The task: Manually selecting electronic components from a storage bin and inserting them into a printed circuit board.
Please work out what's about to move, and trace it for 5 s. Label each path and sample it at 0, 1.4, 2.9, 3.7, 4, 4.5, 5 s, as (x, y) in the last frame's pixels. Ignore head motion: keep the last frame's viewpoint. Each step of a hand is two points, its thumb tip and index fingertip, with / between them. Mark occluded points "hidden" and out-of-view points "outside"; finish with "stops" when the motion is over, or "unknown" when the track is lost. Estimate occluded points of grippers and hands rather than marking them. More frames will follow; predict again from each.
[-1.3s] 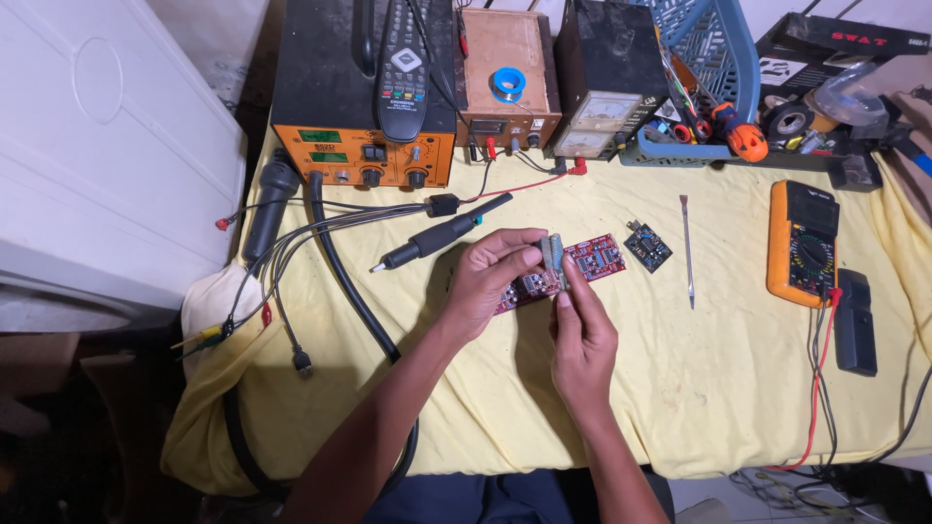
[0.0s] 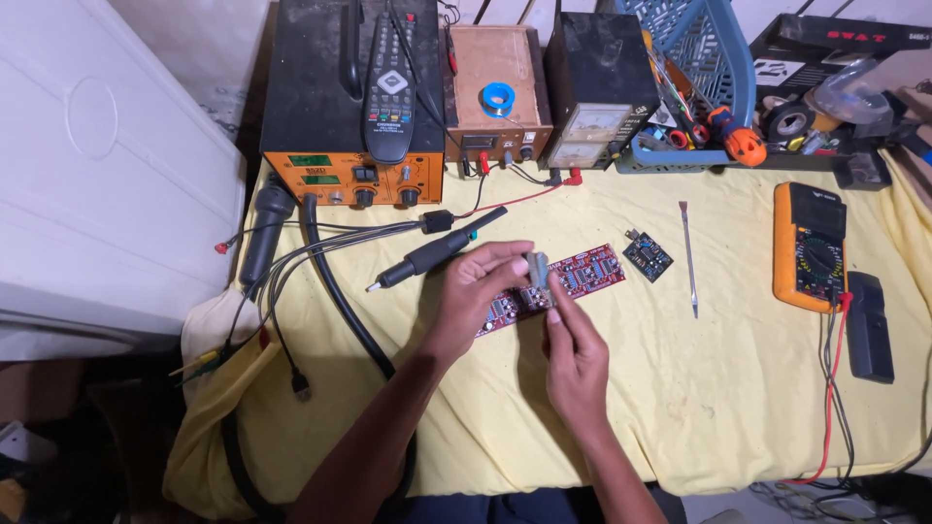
light blue toothbrush: (546, 290) (551, 250) (655, 224) (639, 227) (625, 241) (657, 234) (660, 243)
small black IC chip: (527, 266) (510, 249) (569, 235) (554, 239) (550, 237) (541, 229) (554, 238)
thin metal pry tool: (689, 259) (689, 259) (689, 259) (689, 259) (689, 259) (689, 259) (690, 238)
left hand: (528, 263)/(533, 243) (505, 248)/(505, 234) (563, 238)/(566, 221) (551, 246)/(549, 226) (549, 240)/(548, 227) (538, 232)/(538, 217) (553, 247)/(552, 225)
right hand: (555, 315)/(551, 273) (544, 274)/(534, 239) (629, 233)/(630, 204) (613, 245)/(610, 217) (586, 261)/(583, 236) (614, 239)/(609, 223) (692, 228)/(701, 226)

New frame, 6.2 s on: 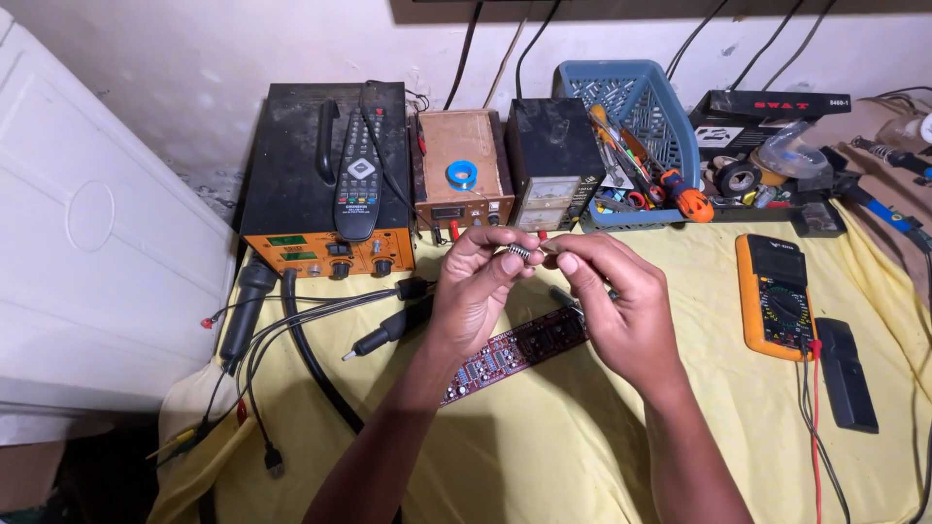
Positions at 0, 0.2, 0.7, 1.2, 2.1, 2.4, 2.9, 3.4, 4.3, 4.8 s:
small black IC chip: (518, 252) (526, 253) (528, 246) (528, 247) (528, 247) (527, 246) (525, 248) (525, 246) (545, 243) (541, 243)
thin metal pry tool: (600, 281) (609, 277) (595, 268) (587, 262) hidden hidden hidden hidden (584, 266) (585, 275)
left hand: (517, 258)/(512, 239) (520, 257)/(516, 240) (524, 253)/(522, 231) (524, 255)/(522, 230) (522, 255)/(521, 232) (524, 254)/(521, 231) (520, 256)/(518, 234) (520, 254)/(519, 232) (547, 260)/(540, 235) (546, 253)/(528, 225)
right hand: (565, 253)/(544, 245) (556, 248)/(541, 245) (541, 243)/(539, 244) (543, 246)/(539, 251) (541, 245)/(535, 250) (540, 246)/(536, 248) (534, 249)/(531, 253) (537, 245)/(532, 247) (558, 234)/(552, 234) (549, 236)/(543, 228)

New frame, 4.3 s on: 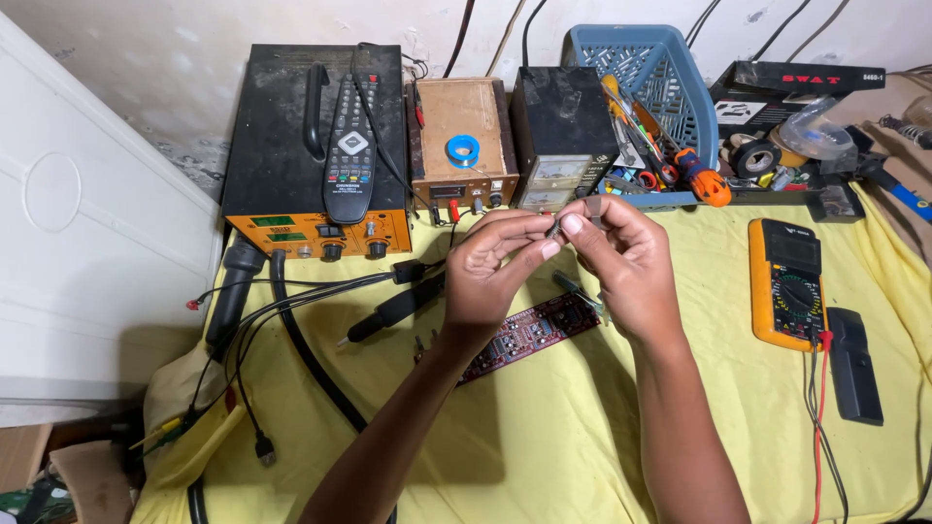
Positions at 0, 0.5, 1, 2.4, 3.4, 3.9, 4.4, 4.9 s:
light blue toothbrush: (593, 301) (593, 301) (593, 301) (589, 291) (638, 292) (662, 316) (656, 311) (656, 311)
small black IC chip: (555, 229) (551, 228) (559, 225) (597, 283) (645, 271) (607, 278) (508, 325) (502, 334)
thin metal pry tool: (599, 258) (601, 266) (607, 271) (681, 369) (700, 364) (673, 362) (595, 379) (594, 389)
left hand: (557, 248)/(550, 220) (556, 240)/(537, 209) (554, 244)/(537, 201) (493, 355)/(504, 311) (497, 352)/(506, 296) (497, 350)/(500, 293) (499, 341)/(499, 310) (499, 339)/(503, 327)
right hand: (569, 219)/(562, 218) (560, 221)/(553, 211) (572, 217)/(560, 207) (604, 281)/(599, 275) (649, 271)/(646, 270) (608, 281)/(604, 274) (527, 335)/(514, 327) (515, 341)/(510, 320)

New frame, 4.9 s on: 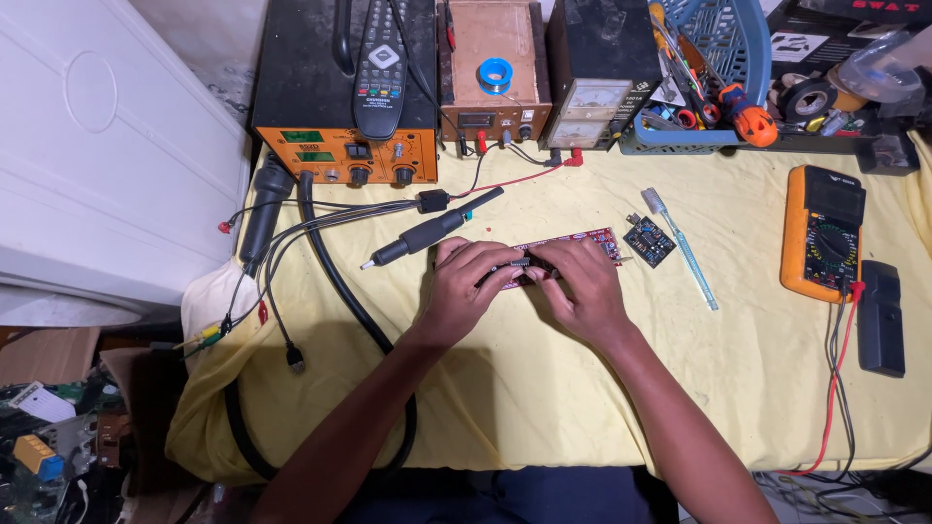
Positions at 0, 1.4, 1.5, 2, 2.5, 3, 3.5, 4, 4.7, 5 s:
small black IC chip: (521, 262) (514, 264) (519, 260) (542, 241) (579, 225) (616, 210) (615, 210) (607, 212) (582, 221) (572, 225)
thin metal pry tool: (622, 259) (658, 275) stops
left hand: (519, 266)/(523, 254) (506, 259)/(504, 264) (513, 262)/(506, 269) (471, 236)/(473, 241) (496, 294)/(492, 256) (494, 295)/(495, 252) (492, 294)/(495, 250) (490, 286)/(496, 245) stops
right hand: (533, 271)/(530, 250) (524, 281)/(517, 243) (511, 288)/(507, 254) (553, 243)/(546, 232) (599, 219)/(601, 196) (620, 213)/(617, 188) (619, 215)/(614, 193) (608, 218)/(612, 197) (588, 227)/(594, 209) (578, 232)/(580, 215)

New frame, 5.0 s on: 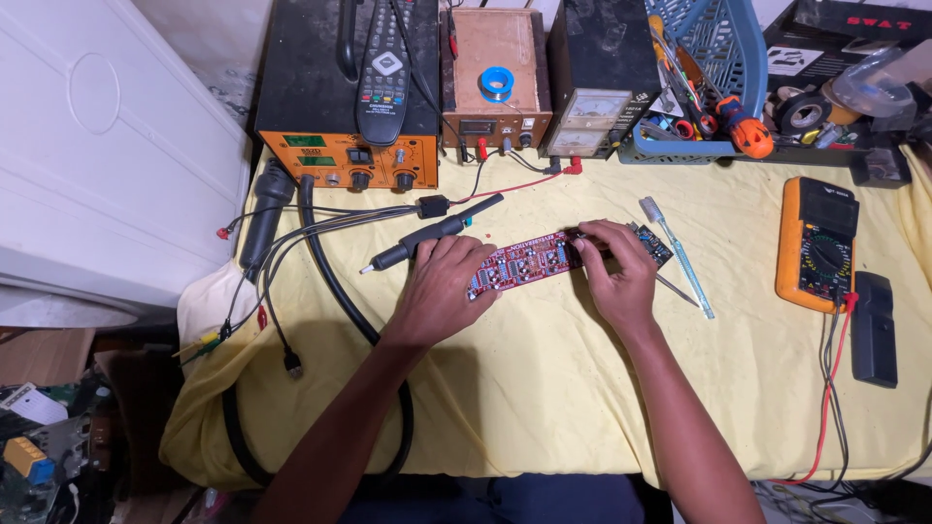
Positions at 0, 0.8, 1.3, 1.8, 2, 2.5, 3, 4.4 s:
small black IC chip: (574, 233) (561, 252) (567, 252) (570, 251) (574, 252) (541, 286) (523, 280) (546, 262)
left hand: (492, 291)/(494, 251) (505, 292)/(490, 253) (506, 291)/(491, 252) (504, 292)/(490, 253) (504, 292)/(488, 252) (541, 310)/(548, 283) (516, 286)/(517, 273) (515, 291)/(514, 250)
right hand: (579, 240)/(581, 224) (566, 266)/(569, 247) (568, 266)/(577, 243) (568, 266)/(580, 241) (575, 263)/(582, 239) (541, 301)/(544, 270) (533, 298)/(531, 273) (550, 272)/(546, 257)

